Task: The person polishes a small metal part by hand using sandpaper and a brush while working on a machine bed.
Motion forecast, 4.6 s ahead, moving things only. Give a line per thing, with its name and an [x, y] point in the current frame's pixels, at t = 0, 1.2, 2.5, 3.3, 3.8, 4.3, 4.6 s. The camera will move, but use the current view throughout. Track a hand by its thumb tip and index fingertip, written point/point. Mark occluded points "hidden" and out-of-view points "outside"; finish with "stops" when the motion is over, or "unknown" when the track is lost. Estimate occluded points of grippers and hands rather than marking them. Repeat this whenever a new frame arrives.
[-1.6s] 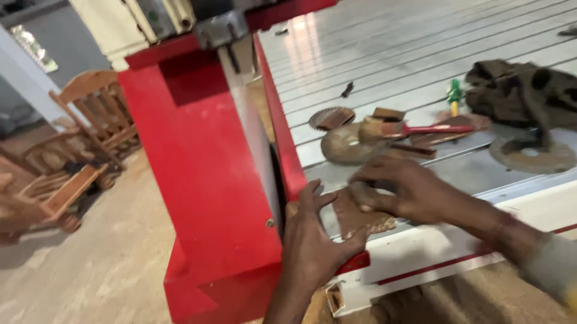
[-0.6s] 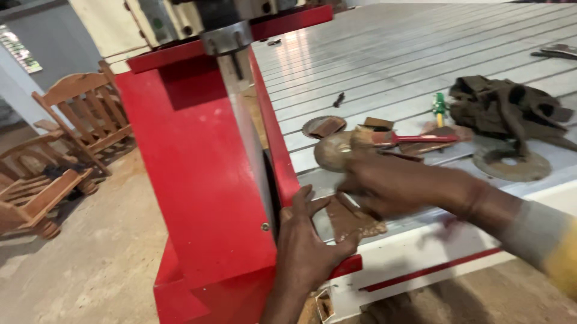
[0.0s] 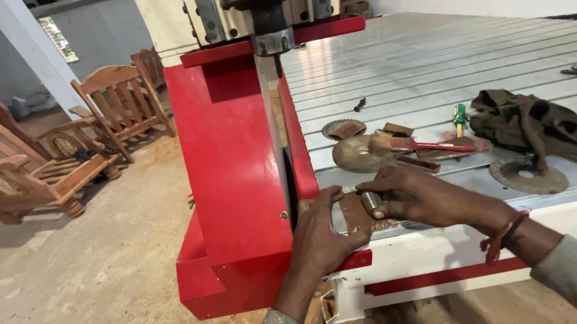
slotted metal collet: [371, 202] [372, 215] [372, 201] [372, 196] [360, 199] [355, 196] [352, 197]
left hand: [367, 232]/[337, 190] [364, 236]/[343, 200] stops
right hand: [377, 215]/[355, 185] [382, 220]/[363, 201] [377, 215]/[368, 197] [386, 209]/[374, 198] [374, 202]/[366, 194] [370, 205]/[356, 194] [367, 204]/[361, 195]

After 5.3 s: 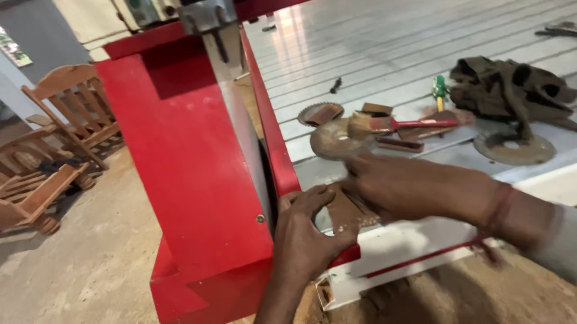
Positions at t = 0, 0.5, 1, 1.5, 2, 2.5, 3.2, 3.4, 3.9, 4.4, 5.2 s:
slotted metal collet: [354, 197] [341, 190] [339, 189] [355, 200] [363, 204] [343, 188] [365, 207] [340, 184] [355, 196] [361, 205] [357, 205]
left hand: [353, 230]/[325, 195] [356, 232]/[330, 196] [355, 234]/[329, 196] [353, 234]/[327, 197] [346, 231]/[322, 196] [347, 235]/[323, 199] [349, 231]/[327, 196] [353, 234]/[328, 196] [351, 231]/[327, 194] [345, 230]/[321, 194] [344, 228]/[306, 182]
right hand: [368, 207]/[360, 199] [364, 197]/[352, 188] [355, 197]/[343, 186] [361, 208]/[348, 189] [368, 216]/[344, 184] [353, 200]/[340, 173] [370, 216]/[353, 181] [351, 194]/[343, 171] [367, 209]/[352, 181] [373, 212]/[354, 177] [368, 209]/[342, 187]

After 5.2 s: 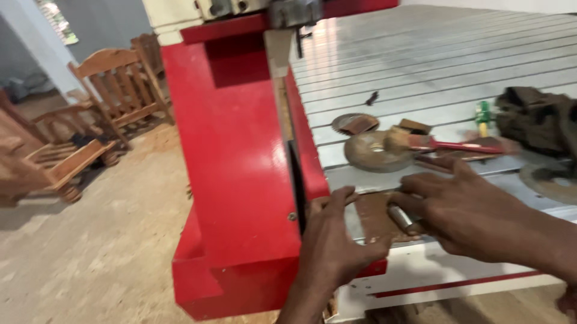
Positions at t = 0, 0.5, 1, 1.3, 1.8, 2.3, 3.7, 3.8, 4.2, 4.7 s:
slotted metal collet: [401, 218] [389, 204] [379, 200] [393, 203] [393, 181] [408, 176] [409, 171] stops
left hand: [388, 238]/[350, 186] [388, 246]/[341, 182] [394, 242]/[340, 176] [390, 245]/[340, 179] [390, 242]/[345, 182] [389, 244]/[347, 185] [391, 242]/[359, 191] [392, 241]/[360, 191] [392, 241]/[363, 194] [392, 241]/[364, 197]
right hand: [413, 223]/[387, 197] [409, 211]/[386, 195] [397, 205]/[381, 191] [412, 210]/[391, 196] [401, 191]/[384, 160] [425, 167]/[397, 169] [426, 154]/[399, 170] [428, 153]/[401, 167] [428, 150]/[396, 163] [430, 149]/[396, 164]

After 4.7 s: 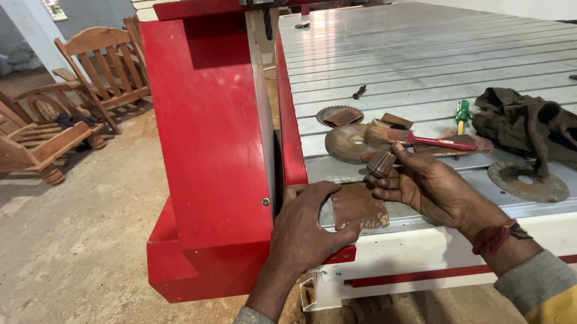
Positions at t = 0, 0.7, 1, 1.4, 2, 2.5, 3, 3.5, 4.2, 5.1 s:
slotted metal collet: [381, 162] [388, 159] [389, 163] [392, 165] [375, 176] [359, 172] [357, 174] [358, 175] [363, 169] [363, 175]
left hand: [357, 230]/[334, 188] [357, 230]/[335, 187] [358, 229]/[336, 187] [358, 229]/[335, 188] [393, 204]/[371, 151] [368, 190]/[364, 149] [359, 192]/[356, 158] [361, 191]/[358, 162] [367, 190]/[361, 156] [377, 236]/[345, 186]
right hand: [399, 143]/[368, 158] [405, 138]/[370, 158] [407, 140]/[379, 156] [407, 139]/[381, 159] [377, 154]/[372, 177] [378, 169]/[370, 173] [375, 175]/[369, 171] [369, 178]/[358, 174] [379, 165]/[367, 183] [373, 171]/[364, 181]

